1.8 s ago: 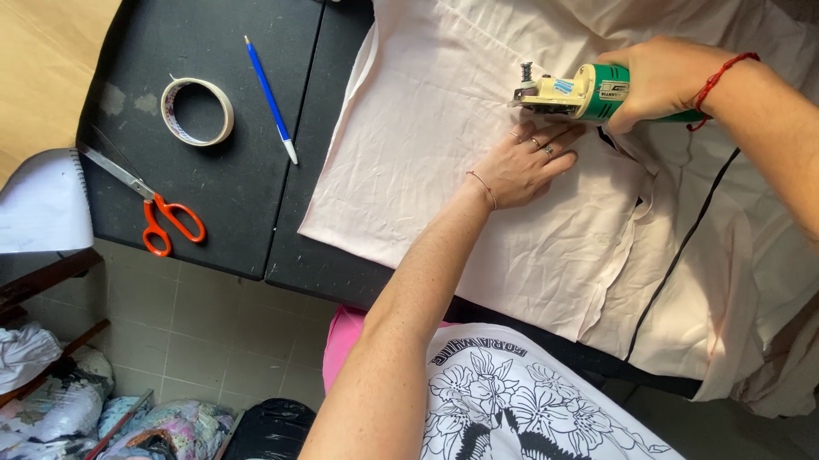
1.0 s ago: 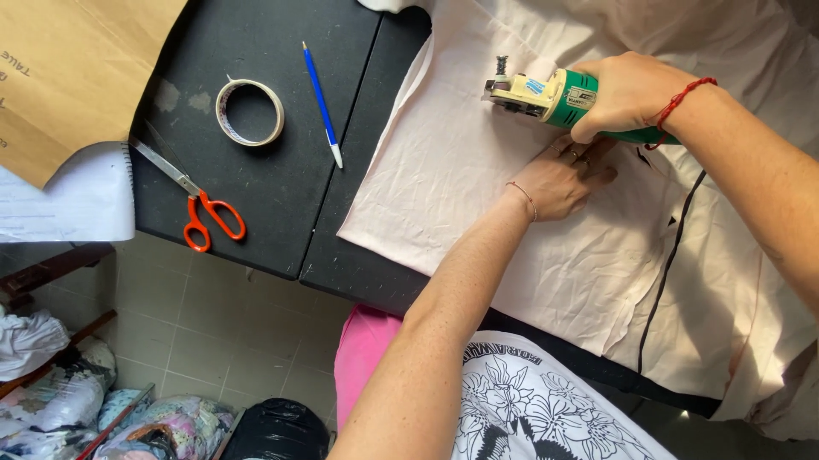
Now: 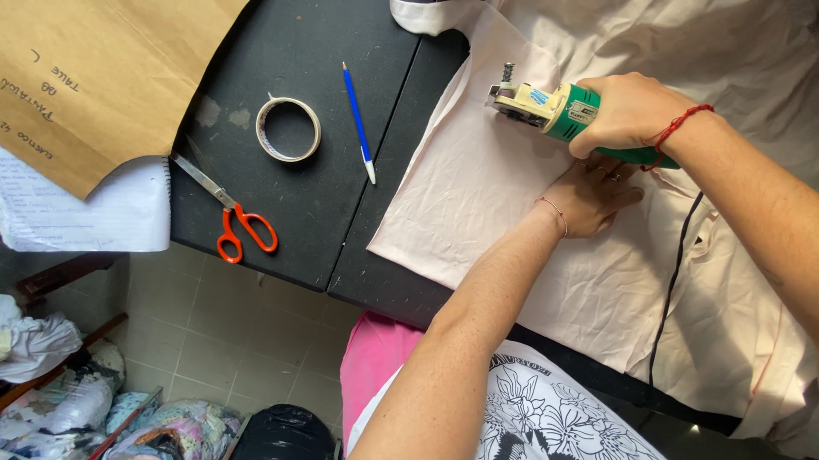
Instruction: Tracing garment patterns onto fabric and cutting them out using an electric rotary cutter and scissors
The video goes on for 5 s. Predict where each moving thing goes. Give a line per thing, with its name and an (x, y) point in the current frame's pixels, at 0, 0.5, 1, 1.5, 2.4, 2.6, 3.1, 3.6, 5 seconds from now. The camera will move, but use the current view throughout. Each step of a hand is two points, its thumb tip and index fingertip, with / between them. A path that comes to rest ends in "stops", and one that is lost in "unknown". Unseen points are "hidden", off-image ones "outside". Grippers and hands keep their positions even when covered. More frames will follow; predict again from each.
green and cream electric rotary cutter: (575, 112) (558, 108) (551, 109) (540, 105) (497, 77) (571, 103) (614, 306) (667, 420) (635, 378)
pale pink fabric trouser panel: (525, 215) (525, 215) (525, 215) (525, 215) (525, 215) (525, 215) (525, 215) (525, 215) (492, 203)
large pale pink fabric sheet: (742, 192) (742, 192) (742, 192) (742, 192) (742, 192) (742, 192) (714, 144) (748, 220) (748, 220)
left hand: (617, 213)/(638, 195) (611, 211)/(634, 192) (610, 213)/(630, 200) (611, 214)/(631, 200) (609, 199)/(617, 199) (521, 209)/(545, 205) (599, 39)/(611, 28) (421, 237)/(417, 222) (554, 375)/(566, 377)
right hand: (582, 157)/(585, 129) (567, 149)/(563, 119) (556, 150)/(553, 121) (546, 145)/(546, 118) (500, 117)/(506, 76) (563, 143)/(564, 81) (588, 329)/(608, 294) (649, 437)/(654, 414) (636, 410)/(633, 374)

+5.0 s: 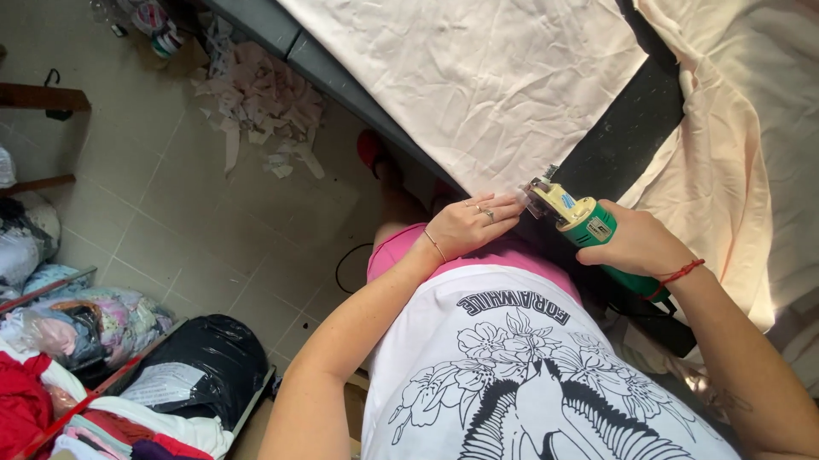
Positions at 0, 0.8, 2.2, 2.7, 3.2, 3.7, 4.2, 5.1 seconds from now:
green and cream electric rotary cutter: (590, 226) (550, 189) (470, 181) (441, 168) (422, 130) (398, 82) (385, 54) outside
pale pink fabric trouser panel: (480, 70) (492, 60) (501, 28) stops
left hand: (503, 216)/(515, 219) (502, 218)/(514, 216) (368, 156)/(374, 141) (345, 115)/(374, 94) (348, 106)/(375, 100) (341, 98)/(365, 101) (344, 94)/(357, 88) (370, 100)/(366, 95)
right hand: (582, 256)/(588, 229) (546, 219)/(548, 192) (432, 206)/(474, 176) (397, 176)/(446, 170) (374, 136)/(427, 133) (343, 89)/(402, 89) (332, 64)/(392, 64) (298, 13)/(364, 12)

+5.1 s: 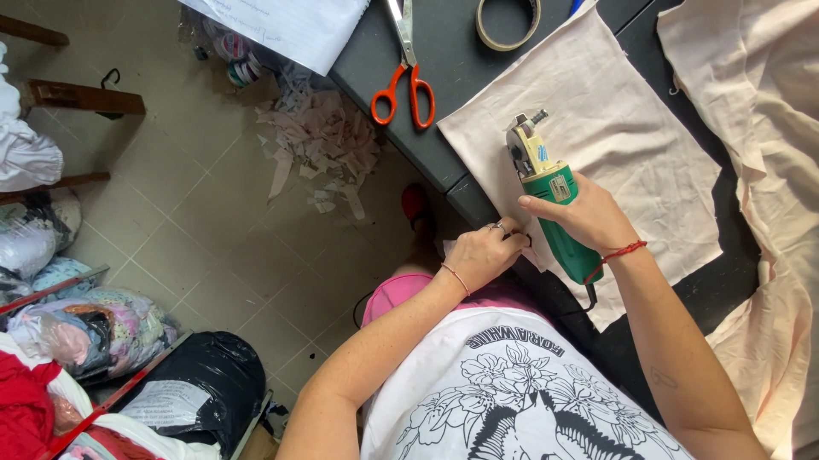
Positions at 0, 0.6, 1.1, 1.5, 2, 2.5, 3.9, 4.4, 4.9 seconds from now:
green and cream electric rotary cutter: (552, 192) (535, 152) (523, 156) (579, 240) (770, 369) (758, 427) (522, 332) (530, 320) (543, 299)
pale pink fabric trouser panel: (601, 166) (601, 166) (601, 166) (601, 166) (592, 175) (631, 264) (670, 269) stops
wide pale pink fabric offcut: (490, 185) (481, 173) (445, 181) (315, 151) hidden hidden hidden hidden hidden
left hand: (519, 247)/(520, 245) (520, 248)/(519, 246) (408, 226)/(402, 228) (376, 180)/(366, 174) (573, 319)/(596, 295) (651, 319)/(670, 324) (512, 259)/(537, 241) (515, 239)/(543, 226) (513, 238)/(542, 225)
right hand: (511, 202)/(546, 193) (488, 167)/(527, 158) (505, 180)/(512, 159) (555, 257)/(571, 238) (737, 365)/(738, 356) (731, 420)/(727, 415) (495, 328)/(517, 335) (503, 311)/(523, 319) (515, 288)/(532, 300)

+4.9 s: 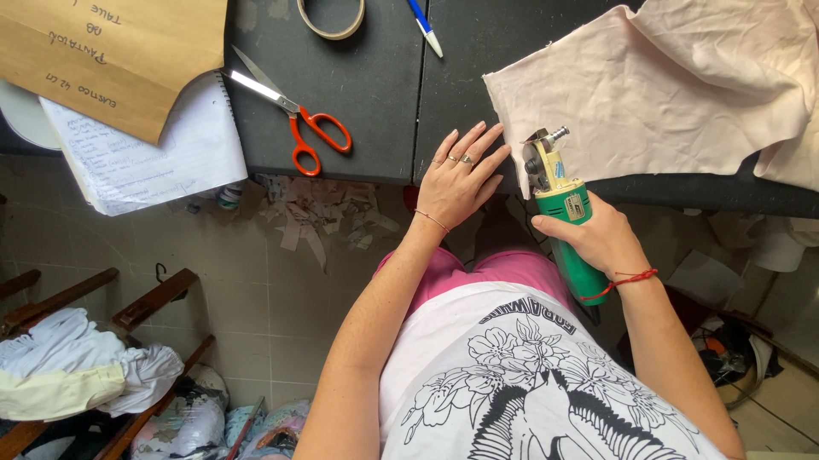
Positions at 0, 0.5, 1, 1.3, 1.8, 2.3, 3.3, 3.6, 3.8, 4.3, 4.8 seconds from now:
green and cream electric rotary cutter: (563, 208) (553, 182) (548, 158) (541, 140) (532, 115) (620, 195) outside outside outside outside outside
pale pink fabric trouser panel: (650, 96) (650, 96) (650, 96) (650, 96) (650, 96) (650, 96) (700, 84) (609, 74) (569, 65) stops
left hand: (500, 173)/(512, 144) (489, 153)/(500, 124) (481, 129)/(496, 100) (481, 129)/(497, 101) (481, 128)/(494, 104) (504, 132)/(490, 120) (575, 111)/(544, 113) (526, 61)/(503, 6) outside outside (557, 28)/(520, 20)
right hand: (526, 221)/(556, 215) (519, 197)/(549, 192) (509, 177)/(540, 175) (502, 160)/(536, 160) (497, 131)/(529, 129) (588, 189)/(588, 190) (782, 170)/(784, 170) outside outside outside (816, 49)/outside

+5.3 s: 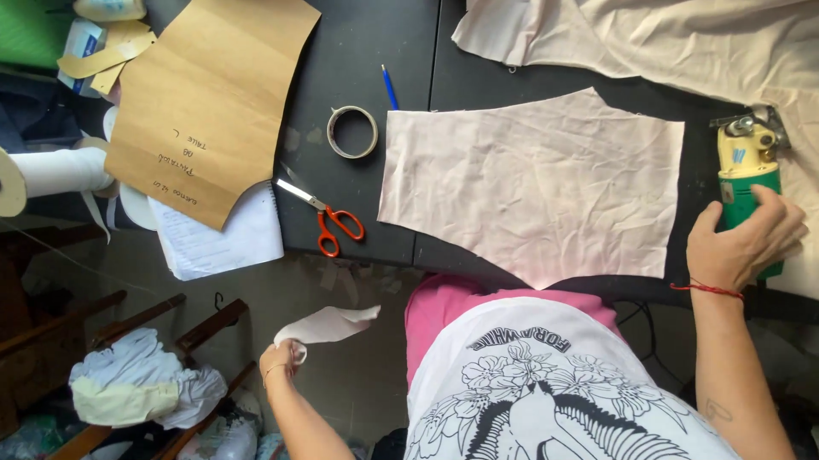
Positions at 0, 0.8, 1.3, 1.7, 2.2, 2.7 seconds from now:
green and cream electric rotary cutter: (750, 189) (593, 223) (593, 223) (661, 204) (707, 192) (736, 184)
pale pink fabric trouser panel: (535, 187) (441, 167) (449, 182) (357, 160) outside outside
large pale pink fabric sheet: (685, 45) (685, 45) (685, 45) (685, 45) (685, 45) outside
left hand: (291, 348)/(293, 352) (369, 204)/(368, 189) (417, 196)/(400, 186) (388, 152)/(379, 117) outside (484, 10)/outside
right hand: (717, 208)/(745, 195) (425, 193)/(441, 178) (490, 197)/(505, 193) (416, 175)/(398, 164) (517, 153)/(512, 137) (697, 209)/(762, 185)

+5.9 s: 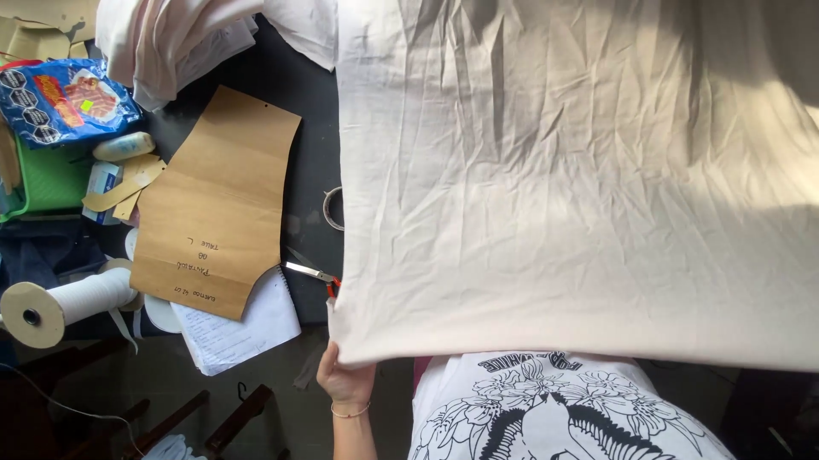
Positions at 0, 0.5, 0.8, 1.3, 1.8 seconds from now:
green and cream electric rotary cutter: hidden (600, 262) (600, 262) (600, 262) (580, 270)
large pale pink fabric sheet: (576, 179) (560, 93) (562, 77) (556, 101) (556, 101)
left hand: (333, 341)/(336, 300) (258, 155)/(279, 144) (290, 60)/(304, 45) (380, 173)/(384, 158) (348, 219)/(342, 195)

